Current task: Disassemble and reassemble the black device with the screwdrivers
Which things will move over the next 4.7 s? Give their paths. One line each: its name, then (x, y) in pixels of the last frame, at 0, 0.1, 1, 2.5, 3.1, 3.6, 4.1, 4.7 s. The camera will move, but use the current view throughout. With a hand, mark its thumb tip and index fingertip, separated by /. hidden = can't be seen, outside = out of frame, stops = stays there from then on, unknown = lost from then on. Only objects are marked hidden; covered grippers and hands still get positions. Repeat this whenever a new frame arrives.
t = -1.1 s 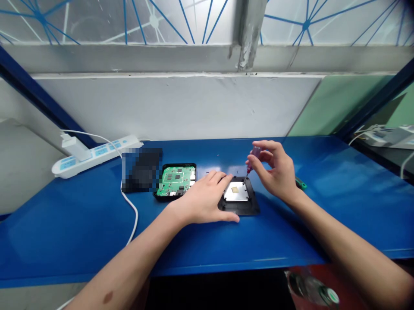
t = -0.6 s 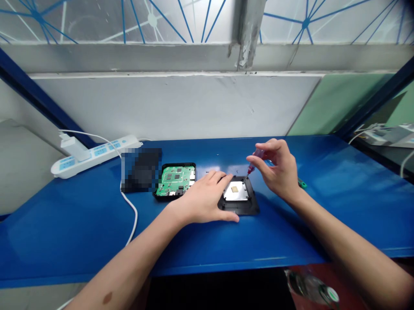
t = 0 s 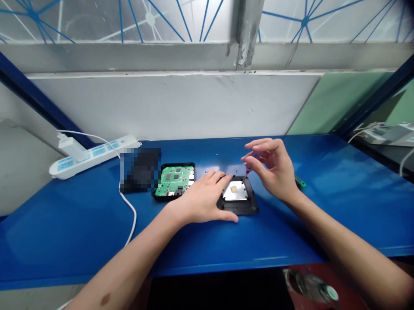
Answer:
right hand: (248, 159)/(255, 152) (247, 158)/(258, 152) (244, 159)/(250, 148) (248, 155)/(249, 144) (258, 153)/(254, 141) (252, 154)/(255, 145) (249, 154)/(251, 147) (264, 149)/(252, 143)

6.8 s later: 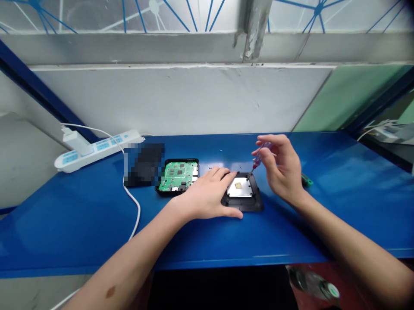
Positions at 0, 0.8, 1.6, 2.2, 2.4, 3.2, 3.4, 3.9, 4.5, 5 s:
purple-handled screwdriver: (259, 158) (260, 158) (251, 157) (262, 160) (266, 170) (258, 177) stops
left hand: (245, 219)/(237, 173) (245, 219)/(238, 174) (246, 204)/(240, 175) (243, 195)/(235, 175) (245, 209)/(234, 176) (241, 226)/(232, 182) (241, 227)/(231, 184) stops
right hand: (262, 149)/(257, 139) (264, 149)/(268, 135) (255, 152)/(262, 142) (265, 148)/(270, 135) (263, 151)/(262, 142) (256, 157)/(257, 151) (257, 158)/(258, 152) (252, 164)/(260, 158) (251, 162)/(264, 160) (253, 162)/(255, 158)

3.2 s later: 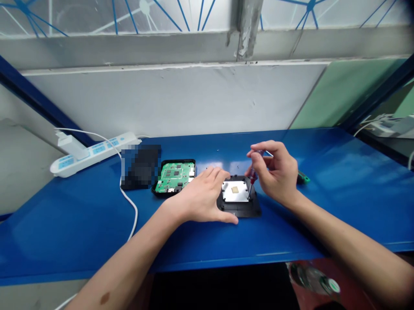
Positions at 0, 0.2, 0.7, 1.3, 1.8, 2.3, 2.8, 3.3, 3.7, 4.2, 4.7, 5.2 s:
right hand: (252, 156)/(252, 150) (253, 157)/(253, 151) (248, 163)/(255, 157) (246, 161)/(259, 159) (249, 161)/(250, 157) (247, 164)/(250, 162) (255, 162)/(249, 158) (250, 159)/(252, 154) (254, 161)/(252, 161) (261, 156)/(250, 156) (243, 164)/(248, 159) (254, 163)/(248, 161)

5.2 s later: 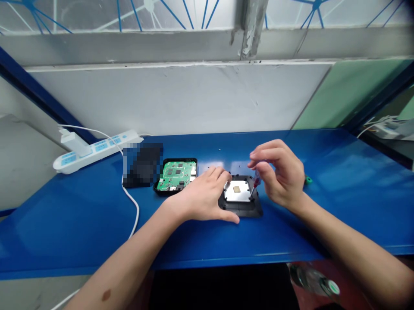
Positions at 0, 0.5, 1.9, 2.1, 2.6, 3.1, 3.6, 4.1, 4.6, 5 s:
right hand: (257, 163)/(251, 160) (264, 162)/(254, 161) (252, 162)/(256, 159) (268, 155)/(257, 152) (249, 165)/(256, 163) (266, 156)/(254, 152) (254, 161)/(250, 152) (247, 168)/(253, 160) (267, 156)/(251, 153) (252, 163)/(247, 152)

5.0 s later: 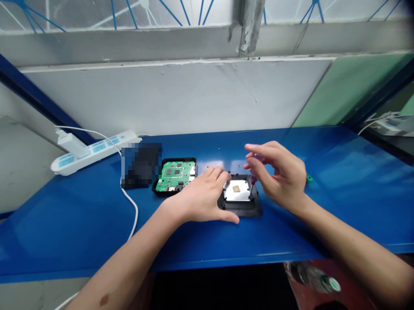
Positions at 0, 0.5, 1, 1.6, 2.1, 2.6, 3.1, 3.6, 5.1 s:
purple-handled screwdriver: (255, 176) (255, 175) (255, 157) (252, 157) (257, 155) (254, 156) (261, 161) (250, 163) (242, 170)
black device cover with metal plate: (239, 195) (239, 194) (238, 197) (239, 198) (238, 198) (239, 198) (238, 197) (247, 200) (249, 199)
left hand: (242, 225)/(229, 186) (242, 225)/(229, 186) (241, 228)/(229, 187) (247, 211)/(240, 174) (246, 202)/(241, 172) (247, 202)/(243, 174) (242, 215)/(232, 176) (246, 233)/(237, 180) (250, 230)/(239, 184)
right hand: (251, 162)/(247, 151) (250, 162)/(248, 155) (264, 143)/(264, 136) (260, 146)/(261, 135) (263, 144)/(265, 134) (263, 145)/(262, 137) (263, 146)/(265, 137) (249, 161)/(260, 129) (242, 170)/(240, 149)

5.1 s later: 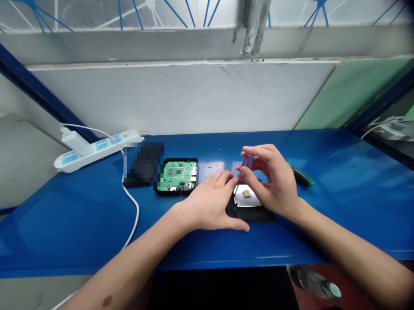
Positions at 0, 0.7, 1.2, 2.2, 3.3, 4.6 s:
right hand: (244, 172)/(243, 150) (246, 173)/(243, 157) (253, 168)/(243, 156) (248, 173)/(242, 156) (241, 178)/(247, 167) (237, 180)/(240, 167)

